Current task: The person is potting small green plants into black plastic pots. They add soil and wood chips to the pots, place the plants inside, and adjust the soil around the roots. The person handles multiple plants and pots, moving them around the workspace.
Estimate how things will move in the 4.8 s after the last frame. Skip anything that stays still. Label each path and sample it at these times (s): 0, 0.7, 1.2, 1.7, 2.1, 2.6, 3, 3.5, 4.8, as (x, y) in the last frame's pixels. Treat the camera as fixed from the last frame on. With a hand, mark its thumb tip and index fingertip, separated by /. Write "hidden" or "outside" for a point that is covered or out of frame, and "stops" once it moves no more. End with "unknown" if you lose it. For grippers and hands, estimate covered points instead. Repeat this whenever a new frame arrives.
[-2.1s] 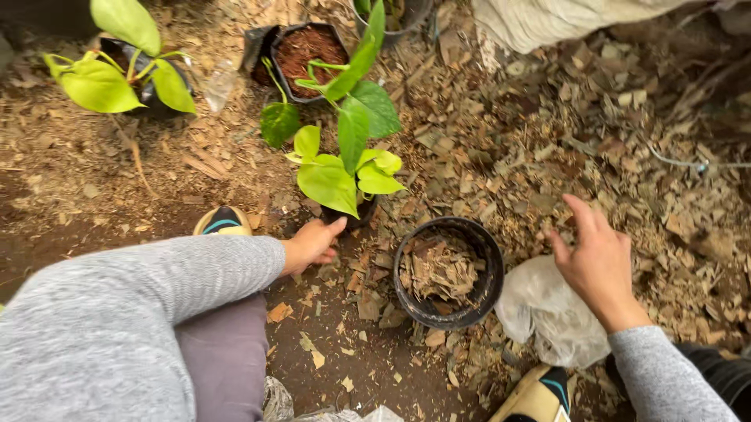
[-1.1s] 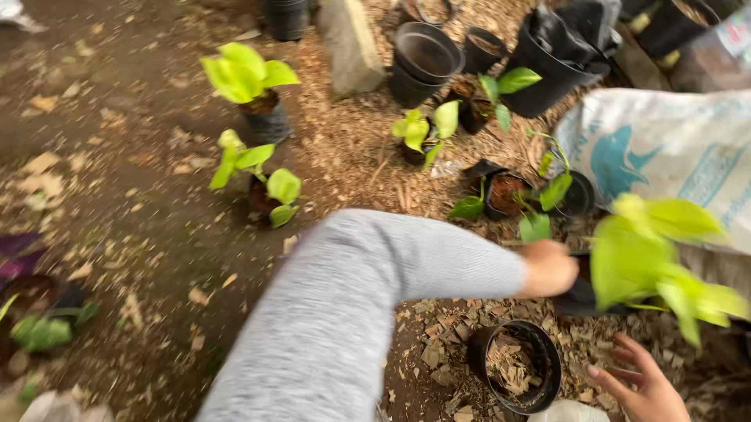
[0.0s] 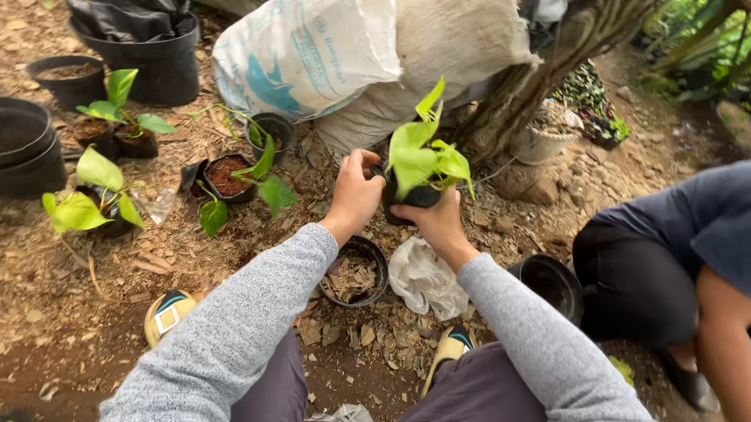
lime-green plant with root ball: (425, 155) (421, 162) (428, 158) (418, 144) (409, 149) (367, 203) (324, 230) (316, 246) (205, 194)
black plastic nursery bag: (408, 202) (410, 214) (424, 206) (431, 198) (436, 192) (410, 220) (372, 240) (369, 243) (265, 164)
left hand: (380, 173)/(376, 158) (395, 163)/(389, 138) (393, 168)/(387, 154) (419, 172)/(410, 169) (425, 173)/(384, 168) (387, 197)/(408, 202) (333, 222)/(369, 217) (327, 231)/(363, 221) (209, 172)/(258, 140)
right hand: (394, 211)/(408, 178) (418, 236)/(419, 190) (418, 220)/(426, 179) (415, 215)/(432, 176) (420, 215)/(449, 170) (427, 244)/(417, 193) (411, 237)/(397, 210) (391, 230)/(396, 231) (289, 132)/(296, 129)

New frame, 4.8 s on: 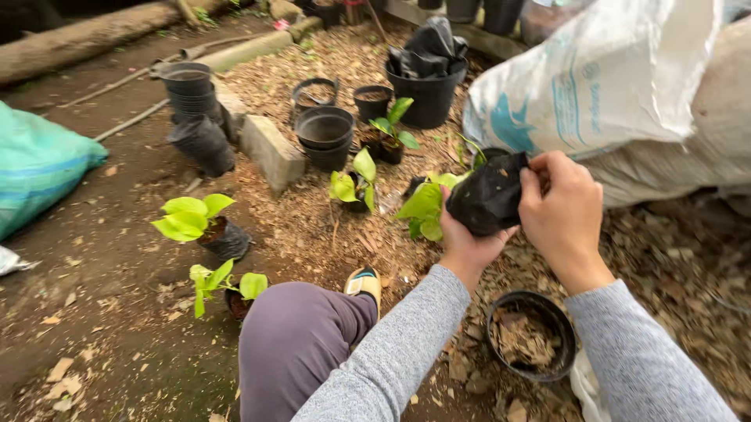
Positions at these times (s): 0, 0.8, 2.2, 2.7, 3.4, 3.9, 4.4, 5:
lime-green plant with root ball: (428, 205) (447, 222) (549, 308) (533, 306) (541, 306) (499, 296) (518, 321) (531, 336)
black plastic nursery bag: (489, 195) (511, 212) (633, 312) (620, 302) (700, 320) (690, 296) stops
left hand: (439, 189)/(491, 171) (458, 207)/(510, 197) (567, 291)/(620, 302) (547, 287)/(593, 294) (521, 280)/(562, 290) (488, 272)/(522, 284) (537, 353)/(529, 326) (527, 361)/(523, 330)
right hand: (526, 171)/(534, 170) (550, 183)/(556, 185) (708, 295)/(724, 301) (685, 279)/(701, 285) outside (538, 318)/(557, 293) (562, 340)/(542, 330) (539, 340)/(534, 339)

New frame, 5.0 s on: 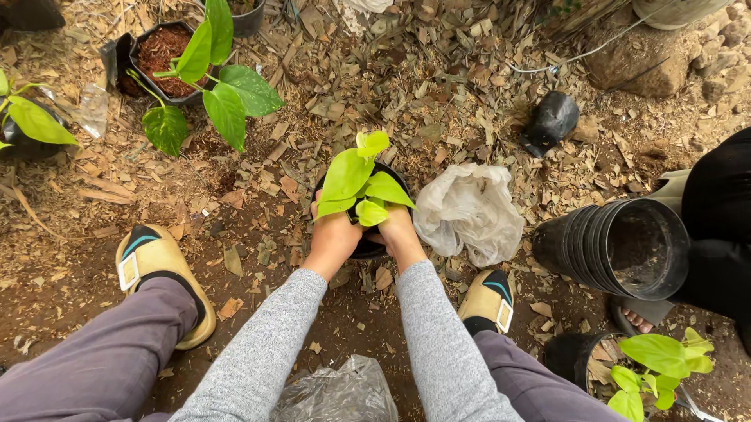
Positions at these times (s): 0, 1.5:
left hand: (368, 219)/(352, 190) (241, 102)/(269, 54)
right hand: (371, 191)/(368, 189) (390, 108)/(370, 62)

